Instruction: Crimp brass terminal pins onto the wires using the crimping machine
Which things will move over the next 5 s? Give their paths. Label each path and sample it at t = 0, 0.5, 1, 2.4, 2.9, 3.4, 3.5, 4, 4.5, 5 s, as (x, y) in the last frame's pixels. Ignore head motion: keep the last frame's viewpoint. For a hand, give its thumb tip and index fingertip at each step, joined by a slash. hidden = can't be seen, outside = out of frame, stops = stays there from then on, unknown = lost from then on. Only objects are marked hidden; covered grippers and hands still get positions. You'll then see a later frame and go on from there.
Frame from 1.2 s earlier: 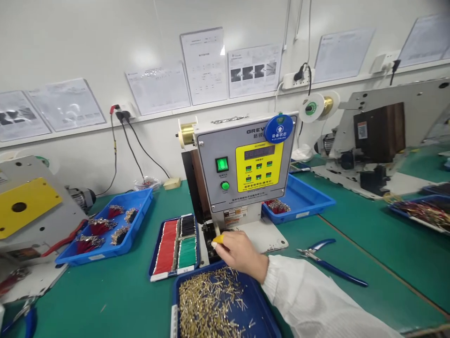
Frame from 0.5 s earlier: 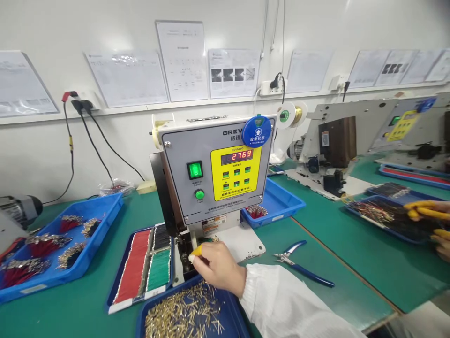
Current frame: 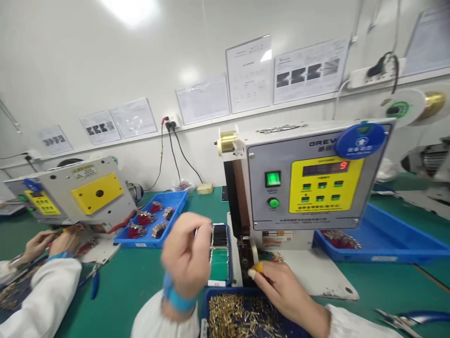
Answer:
bunch of short colored wires: hidden (207, 229) hidden hidden (223, 247) stops
right hand: (253, 267)/(263, 286) (247, 280)/(260, 299) (257, 306)/(260, 310) (259, 306)/(252, 308) (253, 317)/(250, 317) (251, 312)/(249, 317) (253, 314)/(254, 317) (245, 306)/(260, 299) (242, 304)/(261, 296) (244, 303)/(258, 298)

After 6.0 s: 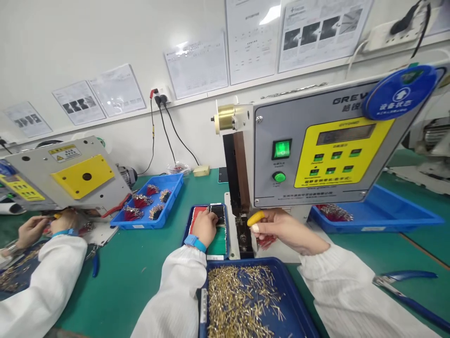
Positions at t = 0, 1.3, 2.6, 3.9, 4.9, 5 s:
bunch of short colored wires: (220, 225) (221, 227) (234, 217) stops
brass terminal pin: (249, 228) (243, 222) (244, 215) stops
left hand: (214, 219)/(217, 223) (215, 217)/(219, 220) (229, 216)/(233, 216) (224, 220)/(233, 219) stops
right hand: (251, 229)/(250, 226) (243, 221)/(249, 225) (247, 214)/(251, 219) stops

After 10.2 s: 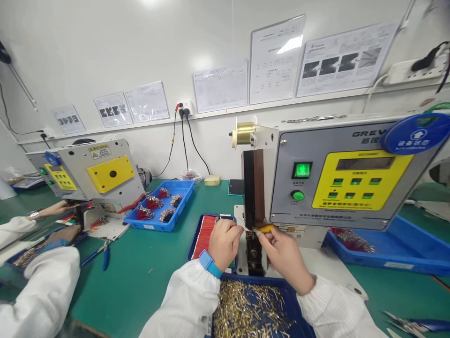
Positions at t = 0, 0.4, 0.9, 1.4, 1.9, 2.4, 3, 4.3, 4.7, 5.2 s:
bunch of short colored wires: (246, 230) (246, 230) (246, 231) (264, 230) (276, 245) (275, 247) hidden hidden hidden hidden
brass terminal pin: (256, 231) (256, 231) (256, 232) (273, 233) (287, 245) (284, 248) hidden hidden hidden hidden
left hand: (239, 230)/(244, 232) (239, 230)/(244, 232) (239, 230)/(244, 233) (237, 228)/(241, 230) (235, 228)/(240, 231) (236, 229)/(241, 232) (219, 235)/(222, 239) (238, 237)/(241, 241) (220, 216)/(221, 220) (204, 227)/(207, 228)
right hand: (259, 231)/(270, 244) (259, 232)/(269, 244) (259, 231)/(269, 244) (279, 231)/(279, 236) (289, 242)/(288, 247) (290, 242)/(288, 245) (254, 284)/(266, 297) (269, 305)/(271, 310) (265, 297)/(266, 303) (261, 297)/(262, 305)

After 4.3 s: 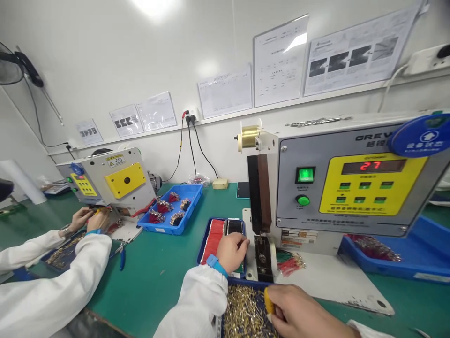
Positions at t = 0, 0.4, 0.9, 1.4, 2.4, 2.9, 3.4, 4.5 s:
bunch of short colored wires: hidden hidden hidden hidden (224, 224) (238, 240) stops
left hand: (246, 239)/(249, 243) (227, 218)/(229, 222) (212, 229)/(215, 229) (212, 229)/(215, 230) (221, 227)/(225, 231) (232, 240)/(236, 245) (231, 238)/(235, 239) (229, 233)/(233, 236)
right hand: (279, 309)/(281, 314) (275, 300)/(275, 306) (270, 300)/(272, 308) (267, 301)/(285, 310) stops

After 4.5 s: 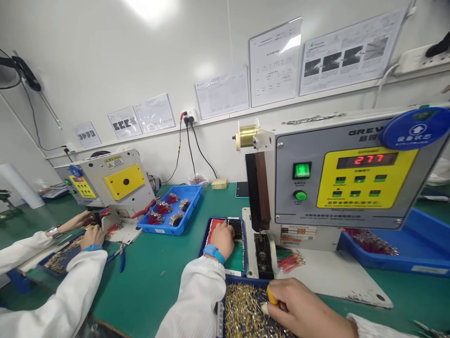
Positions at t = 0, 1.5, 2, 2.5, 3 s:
bunch of short colored wires: (237, 240) (252, 231) stops
left hand: (229, 233)/(233, 236) (244, 229)/(249, 231) (243, 231)/(252, 232) stops
right hand: (270, 300)/(286, 308) (266, 233)/(268, 240) stops

